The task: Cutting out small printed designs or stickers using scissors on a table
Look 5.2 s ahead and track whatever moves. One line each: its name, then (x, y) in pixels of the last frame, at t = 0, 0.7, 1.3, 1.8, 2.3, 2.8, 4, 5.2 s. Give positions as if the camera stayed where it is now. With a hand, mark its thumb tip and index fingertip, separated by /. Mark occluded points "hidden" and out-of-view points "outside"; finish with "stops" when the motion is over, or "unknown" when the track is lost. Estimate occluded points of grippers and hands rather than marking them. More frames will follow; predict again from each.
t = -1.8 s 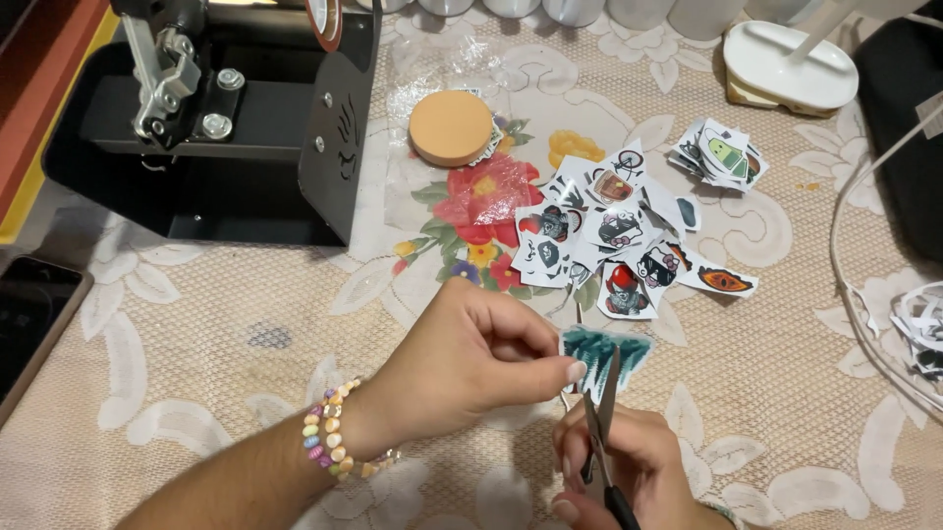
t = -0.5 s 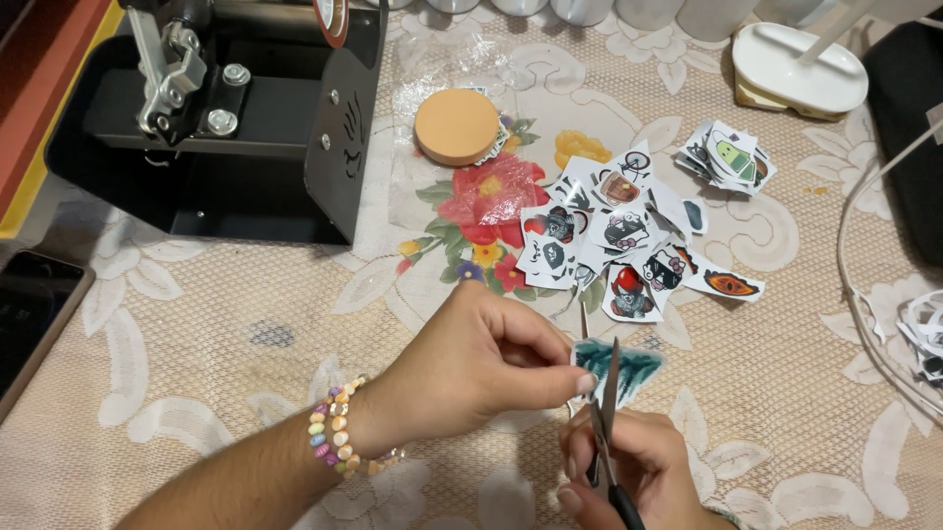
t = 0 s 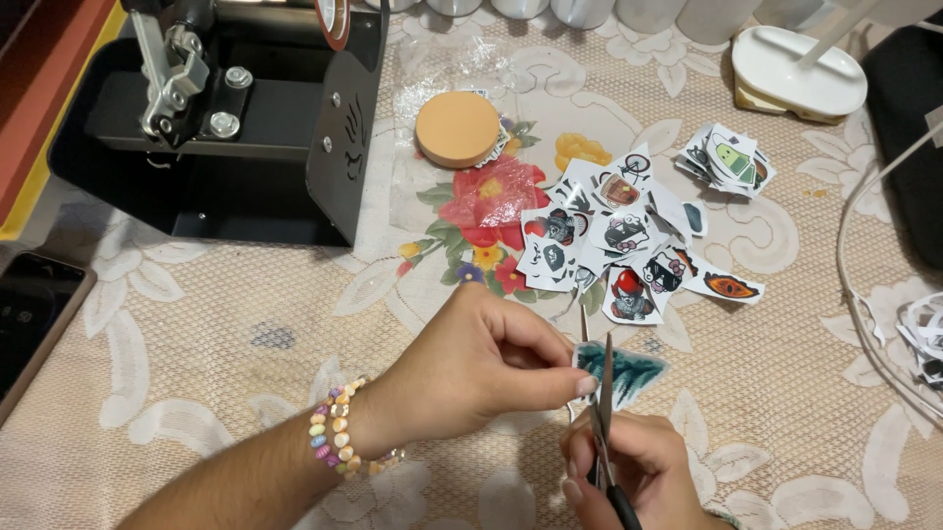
black-handled scissors: (601, 446) (602, 445) (599, 446) (612, 449) (621, 436) (621, 430) (621, 425) (628, 423)
teal forest sticker: (617, 371) (618, 377) (615, 379) (617, 354) (631, 375) (604, 370) (601, 375) (609, 408)
left hand: (595, 385)/(585, 392) (592, 390)/(585, 397) (587, 390)/(574, 396) (602, 370)/(577, 387) (616, 396)/(600, 421) (611, 418)/(615, 382) (610, 393)/(592, 419) (605, 379)/(544, 407)
right hand: (559, 473)/(588, 480) (564, 472)/(591, 479) (561, 476)/(589, 481) (564, 481)/(579, 470) (568, 461)/(594, 461) (572, 459)/(596, 451) (575, 451)/(595, 454) (582, 451)/(596, 453)

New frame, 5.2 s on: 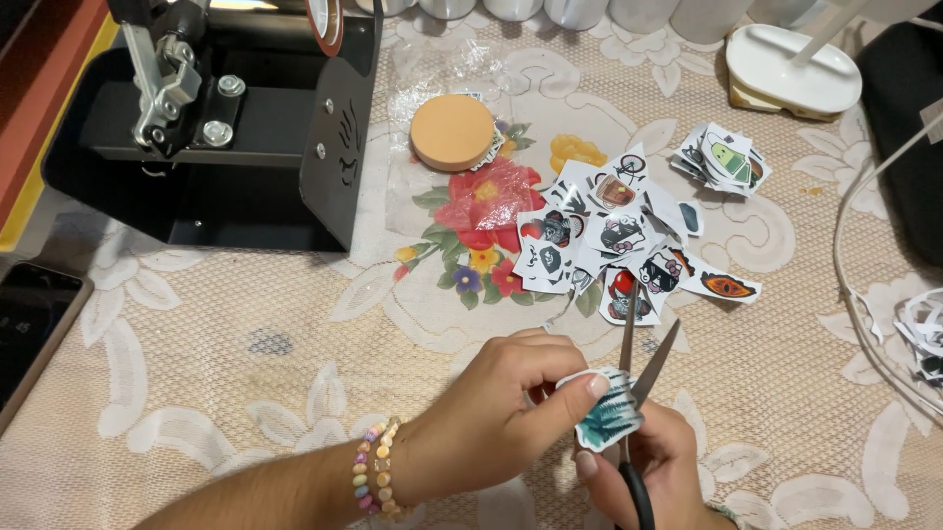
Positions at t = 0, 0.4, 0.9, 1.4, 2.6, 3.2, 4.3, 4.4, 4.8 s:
black-handled scissors: (625, 424) (629, 421) (630, 418) (629, 414) (629, 417) (624, 416) (527, 431) stops
teal forest sticker: (604, 411) (617, 422) (625, 425) (626, 424) (601, 396) (587, 377) (464, 289) (468, 286) (493, 274)
left hand: (600, 381)/(540, 411) (605, 403)/(566, 437) (618, 427)/(588, 458) (623, 431)/(587, 458) (601, 377)/(574, 392) (588, 357)/(563, 370) (450, 290)/(455, 283) (457, 289)/(464, 282) (470, 262)/(475, 283)
right hand: (580, 453)/(594, 455) (583, 449)/(591, 450) (583, 450)/(609, 460) (584, 452)/(602, 451) (583, 443)/(601, 449) (576, 444)/(604, 454) (554, 409)/(548, 397) (555, 369)/(534, 366) (515, 301)/(516, 302)

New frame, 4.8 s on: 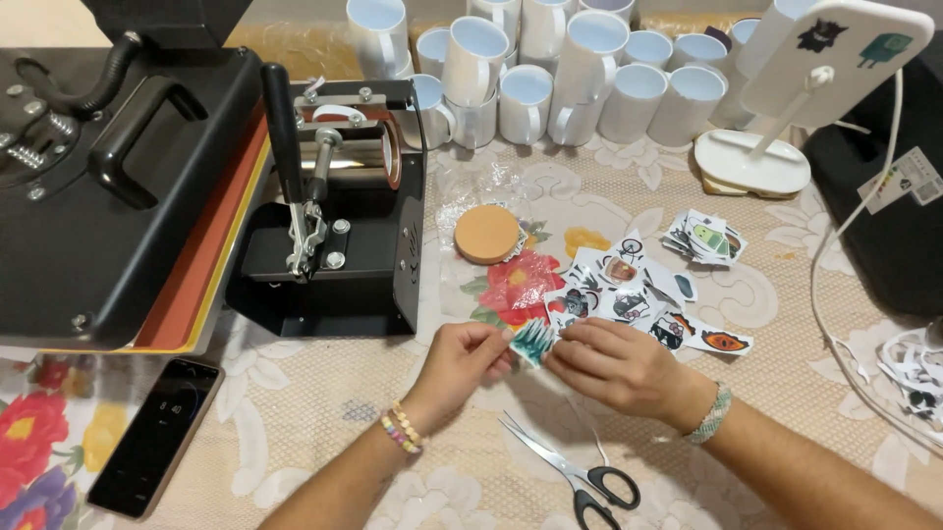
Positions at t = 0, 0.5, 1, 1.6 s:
teal forest sticker: (532, 342) (527, 320) (511, 318) (531, 297)
left hand: (513, 332)/(517, 348) (495, 312)/(511, 299) (487, 302)/(495, 315) (491, 290)/(502, 280)
right hand: (552, 361)/(552, 362) (541, 339)/(541, 338) (521, 326)/(518, 330) (536, 316)/(535, 310)

